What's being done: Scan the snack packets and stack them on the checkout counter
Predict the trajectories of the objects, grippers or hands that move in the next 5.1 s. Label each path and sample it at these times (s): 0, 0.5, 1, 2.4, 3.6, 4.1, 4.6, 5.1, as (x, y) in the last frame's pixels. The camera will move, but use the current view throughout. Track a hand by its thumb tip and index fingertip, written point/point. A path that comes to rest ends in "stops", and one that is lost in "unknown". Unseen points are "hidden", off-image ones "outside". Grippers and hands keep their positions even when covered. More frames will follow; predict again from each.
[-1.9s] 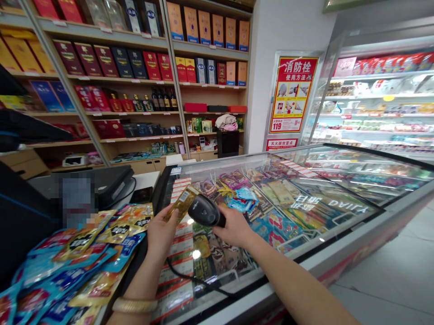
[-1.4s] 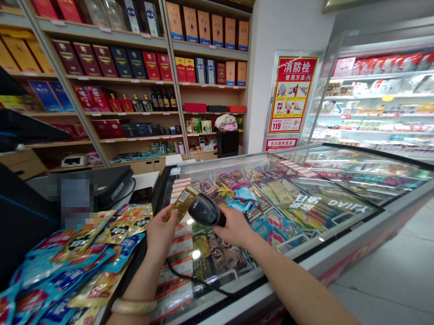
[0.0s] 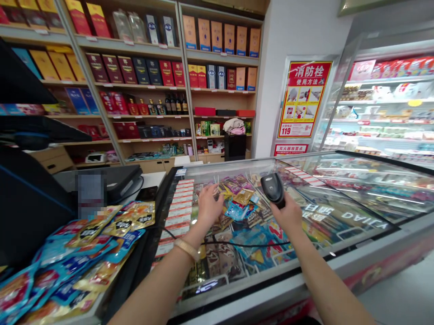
black barcode scanner: (273, 189) (233, 187) (209, 204) (205, 210) (262, 181) (278, 183) (267, 184) (207, 192)
gold snack packet: (94, 227) (104, 218) (93, 210) (181, 205) (210, 191) (241, 194) stops
left hand: (219, 195)/(218, 185) (109, 228)/(103, 224) (91, 222)/(91, 226) (179, 211)/(181, 207) (207, 194)/(207, 193) (240, 199)/(238, 193) (196, 205)/(196, 193) (157, 220)/(146, 210)
right hand: (272, 201)/(275, 197) (233, 202)/(235, 194) (212, 219)/(212, 211) (211, 226)/(209, 218) (262, 197)/(263, 191) (276, 196)/(278, 193) (266, 197)/(268, 192) (211, 208)/(211, 198)

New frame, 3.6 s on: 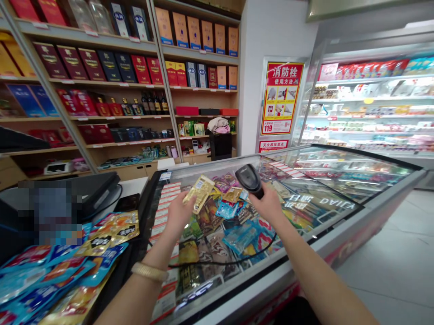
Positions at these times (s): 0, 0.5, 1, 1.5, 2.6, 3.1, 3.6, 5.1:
black barcode scanner: (249, 179) (264, 179) (254, 181) (195, 195) (188, 214) (187, 215) (187, 215) (258, 183)
gold snack packet: (199, 193) (229, 193) (230, 194) (230, 194) (230, 194) (230, 194) (230, 194) hidden
gold snack packet: (124, 227) (124, 227) (124, 227) (120, 225) (150, 211) (153, 210) (153, 210) (230, 196)
left hand: (195, 196)/(195, 195) (229, 198)/(227, 192) (184, 210)/(183, 197) (141, 230)/(127, 222) (146, 218)/(148, 214) (148, 218)/(149, 214) (148, 218)/(149, 215) (215, 208)/(213, 198)
right hand: (250, 194)/(251, 188) (263, 191)/(265, 188) (254, 193)/(256, 189) (200, 211)/(200, 201) (196, 231)/(192, 223) (195, 232)/(191, 224) (195, 233)/(191, 224) (258, 195)/(260, 191)

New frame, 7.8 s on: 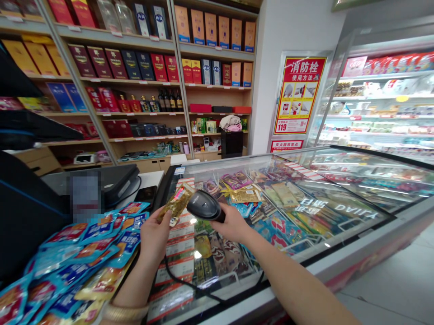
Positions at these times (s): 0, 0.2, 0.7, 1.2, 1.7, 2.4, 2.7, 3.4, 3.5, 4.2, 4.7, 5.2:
black barcode scanner: (205, 206) (205, 206) (217, 194) (266, 175) (275, 174) (236, 182) (210, 192) (207, 205) (207, 206) (203, 214) stops
gold snack packet: (176, 204) (176, 204) (183, 200) (240, 191) (252, 192) (263, 206) (269, 215) stops
blue snack packet: (125, 247) (125, 247) (125, 247) (125, 247) (125, 247) (130, 244) (132, 242) (171, 206) (170, 207) stops
left hand: (171, 210)/(169, 205) (171, 210)/(169, 205) (179, 207)/(176, 201) (238, 197)/(236, 190) (241, 198)/(236, 186) (143, 236)/(132, 226) (129, 243)/(124, 249) (165, 208)/(169, 205) (167, 209)/(169, 207) (172, 212)/(161, 211) stops
right hand: (211, 224)/(207, 216) (211, 224)/(207, 215) (222, 211)/(220, 202) (265, 188)/(266, 183) (273, 185)/(275, 183) (239, 197)/(238, 190) (214, 208)/(212, 201) (212, 222)/(208, 214) (213, 224)/(209, 215) (212, 230)/(209, 224) stops

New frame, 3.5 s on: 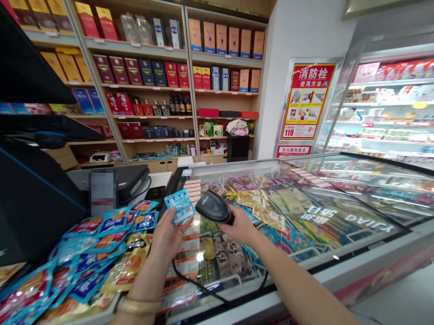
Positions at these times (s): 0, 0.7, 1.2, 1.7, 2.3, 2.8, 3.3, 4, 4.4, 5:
black barcode scanner: (214, 207) (209, 214) (208, 215) (209, 213) (289, 179) (292, 181) (270, 180) (218, 206) (217, 209) (223, 203)
blue snack packet: (180, 206) (179, 208) (179, 208) (179, 207) (241, 199) (251, 205) (255, 217) stops
gold snack packet: (129, 265) (129, 265) (129, 265) (129, 265) (129, 265) (129, 265) (129, 265) (131, 263) (153, 236) (184, 198)
left hand: (176, 208)/(178, 206) (181, 210)/(171, 209) (181, 211)/(171, 208) (181, 211)/(172, 208) (241, 199)/(235, 195) (244, 209)/(240, 201) (178, 219)/(177, 209) (119, 297)/(144, 260) unknown
right hand: (219, 225)/(215, 216) (218, 231)/(215, 225) (218, 232)/(214, 225) (219, 230)/(215, 222) (288, 190)/(288, 189) (290, 191)/(291, 190) (268, 192)/(270, 188) (222, 221)/(221, 213) (223, 225)/(221, 218) (225, 219)/(225, 213)

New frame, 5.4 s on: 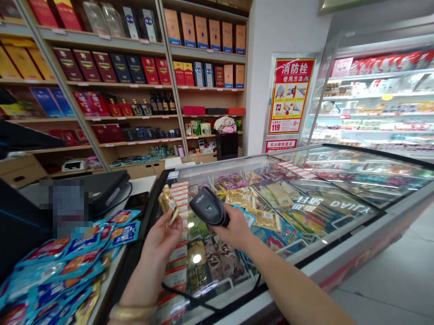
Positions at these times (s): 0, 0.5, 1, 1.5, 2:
black barcode scanner: (208, 208) (202, 216) (201, 223) (200, 223) (235, 195)
gold snack packet: (168, 204) (161, 206) (174, 204) (174, 204) (190, 209)
left hand: (173, 215)/(170, 209) (173, 212)/(170, 212) (170, 214)/(170, 212) (169, 214)/(169, 211) (187, 215)/(187, 211)
right hand: (212, 225)/(211, 217) (211, 233)/(210, 226) (212, 238)/(209, 228) (212, 238)/(210, 228) (241, 212)/(239, 205)

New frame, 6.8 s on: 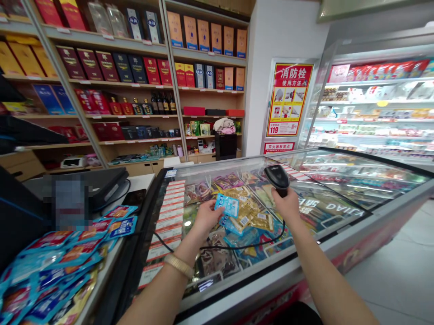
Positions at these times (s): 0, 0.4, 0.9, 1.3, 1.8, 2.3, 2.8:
black barcode scanner: (277, 177) (281, 179) (263, 180) (203, 196) (196, 209) (197, 210) (192, 218)
blue snack packet: (227, 205) (234, 211) (224, 218) stops
blue snack packet: (96, 229) (96, 229) (96, 229) (96, 229) (93, 227) (150, 204) (155, 209)
left hand: (225, 207)/(224, 206) (223, 217)/(223, 207) (142, 232)/(143, 221) (116, 228)/(102, 234) (92, 225)/(86, 232) (146, 209)/(145, 206) (163, 211)/(153, 208)
right hand: (272, 188)/(274, 190) (274, 189)/(276, 191) (258, 192)/(261, 191) (206, 213)/(205, 206) (201, 225)/(199, 218) (202, 226)/(201, 220) (201, 233)/(199, 227)

